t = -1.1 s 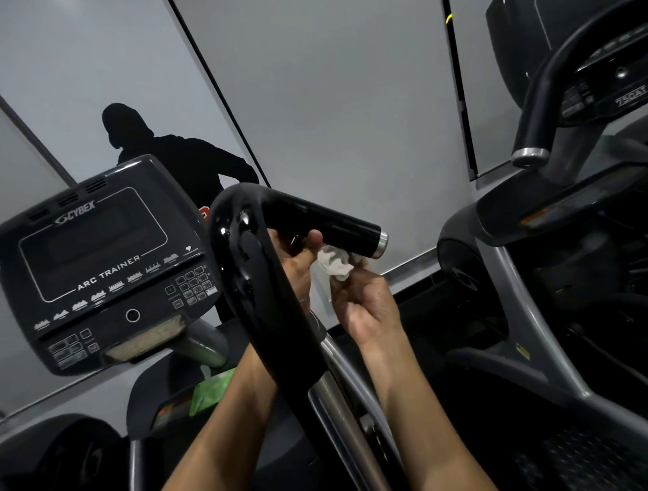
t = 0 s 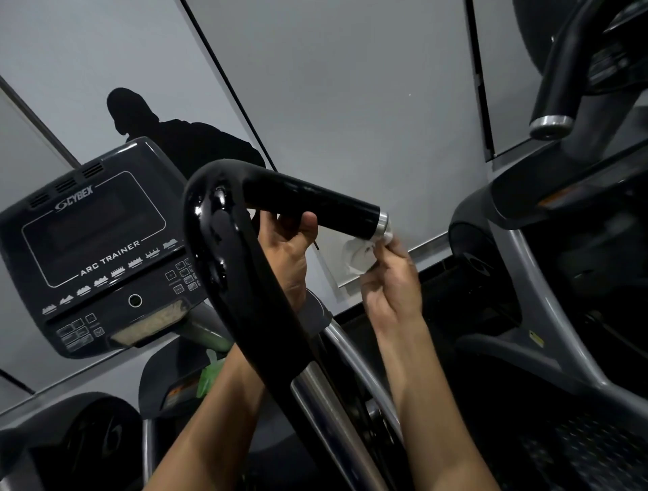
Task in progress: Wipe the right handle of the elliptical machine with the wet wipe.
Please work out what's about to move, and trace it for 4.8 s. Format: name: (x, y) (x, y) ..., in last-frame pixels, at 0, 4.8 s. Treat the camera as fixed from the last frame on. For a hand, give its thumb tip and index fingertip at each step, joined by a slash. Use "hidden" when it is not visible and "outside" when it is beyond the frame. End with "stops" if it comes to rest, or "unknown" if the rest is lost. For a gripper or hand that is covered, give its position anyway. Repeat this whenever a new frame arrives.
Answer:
right hand: (371, 234)/(373, 218) (290, 203)/(286, 173)

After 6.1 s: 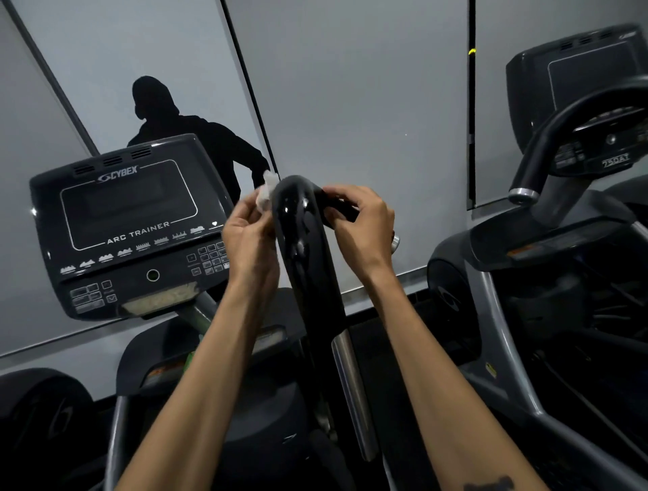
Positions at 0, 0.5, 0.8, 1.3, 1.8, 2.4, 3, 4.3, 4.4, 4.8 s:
white wet wipe: (266, 191) (291, 172) (292, 170) (331, 187) (342, 197) (322, 178) (304, 165) (310, 180) (320, 154) (328, 187)
left hand: (280, 203)/(277, 191) (283, 180)/(298, 173) (283, 179)/(301, 173) (328, 192)/(347, 195) (340, 203)/(353, 200) (312, 183)/(327, 187) (299, 170)/(312, 168) (309, 180)/(326, 177) (324, 153)/(321, 138) (294, 155)/(302, 155)
right hand: (330, 214)/(324, 189) (336, 214)/(336, 195) (338, 214)/(336, 197) (340, 213)/(357, 184) (370, 209)/(361, 190) (371, 199)/(357, 196) (355, 202)/(350, 204) (354, 195)/(349, 196) (354, 174)/(352, 171) (327, 185)/(331, 183)

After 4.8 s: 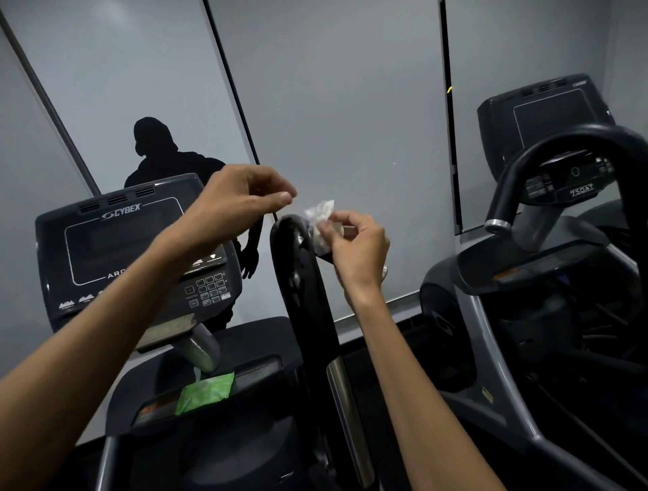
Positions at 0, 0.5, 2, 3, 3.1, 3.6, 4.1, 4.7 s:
white wet wipe: (320, 223) (344, 258) (320, 230) (299, 210) (312, 218) (303, 210) (283, 206) (282, 190)
left hand: (289, 197)/(296, 197) (285, 215)/(293, 212) (284, 218)/(285, 221) (282, 218)/(272, 197) (283, 218)/(272, 195) (283, 216)/(265, 180) (284, 219)/(267, 185) (288, 216)/(259, 184)
right hand: (319, 221)/(322, 219) (347, 249)/(349, 254) (308, 246)/(313, 233) (303, 217)/(302, 214) (313, 219)/(314, 218) (310, 211)/(299, 208) (288, 204)/(284, 203) (283, 191)/(282, 184)

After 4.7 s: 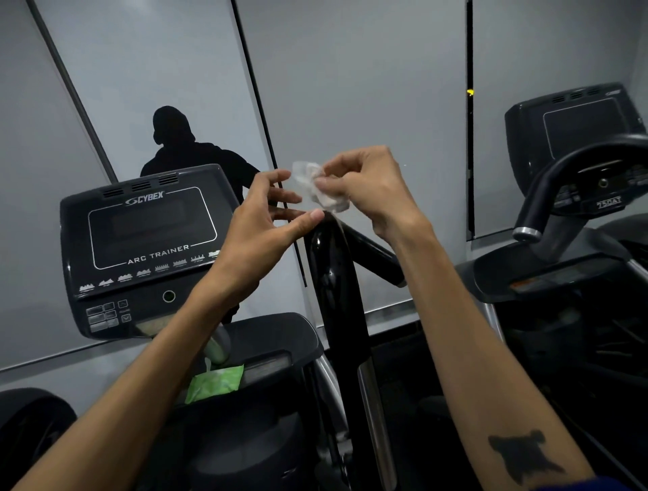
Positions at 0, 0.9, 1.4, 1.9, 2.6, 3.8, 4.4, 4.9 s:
white wet wipe: (316, 185) (309, 210) (306, 210) (315, 207) (292, 230) hidden (295, 223) (314, 204)
left hand: (324, 211)/(294, 178) (304, 214)/(309, 212) (300, 217)/(307, 220) (306, 210)/(310, 208) (298, 232)/(301, 228) (334, 261)/(337, 264) (307, 215)/(303, 214) (307, 203)/(314, 198)
right hand: (317, 186)/(318, 179) (337, 208)/(333, 210) (355, 196)/(338, 211) (356, 199)/(339, 210) (332, 207)/(324, 208) (351, 211)/(337, 223) (349, 202)/(337, 215) (348, 204)/(336, 215)

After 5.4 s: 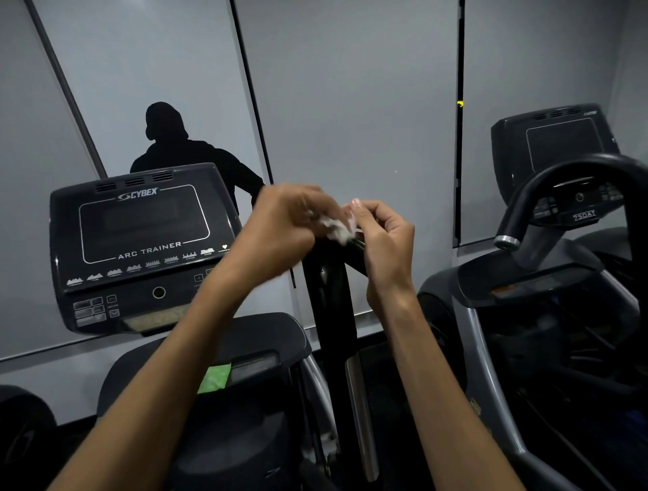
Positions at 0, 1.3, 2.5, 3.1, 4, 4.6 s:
white wet wipe: (339, 228) (326, 218) (336, 210) (342, 219) (352, 243) (325, 212)
left hand: (322, 230)/(345, 230) (326, 215)/(319, 204) (307, 223)/(306, 190) (307, 222)/(319, 204) (308, 224)/(322, 212) (310, 222)/(316, 221)
right hand: (354, 204)/(342, 214) (330, 218)/(324, 196) (331, 211)/(331, 210) (337, 228)/(339, 226) (350, 245)/(348, 238) (323, 211)/(322, 205)

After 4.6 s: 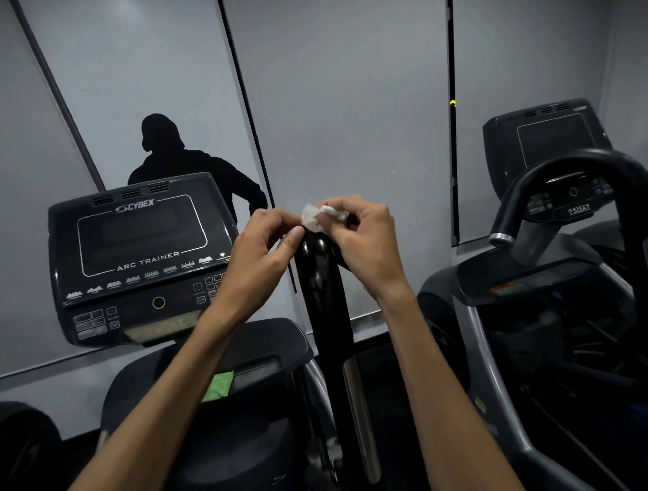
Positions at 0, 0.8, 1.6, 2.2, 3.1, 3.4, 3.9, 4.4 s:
white wet wipe: (318, 217) (313, 220) (319, 209) (336, 226) (314, 211) (300, 242) (290, 216) (291, 232)
left hand: (303, 228)/(309, 226) (302, 227)/(306, 232) (296, 229)/(309, 221) (297, 231)/(310, 220) (278, 240)/(278, 211) (274, 266)/(291, 238) (278, 227)/(268, 197) (296, 219)/(293, 213)
right hand: (316, 216)/(315, 210) (312, 217)/(310, 212) (320, 210)/(318, 208) (329, 231)/(329, 227) (315, 209)/(307, 209) (305, 243)/(294, 244) (288, 219)/(299, 208) (328, 210)/(328, 214)

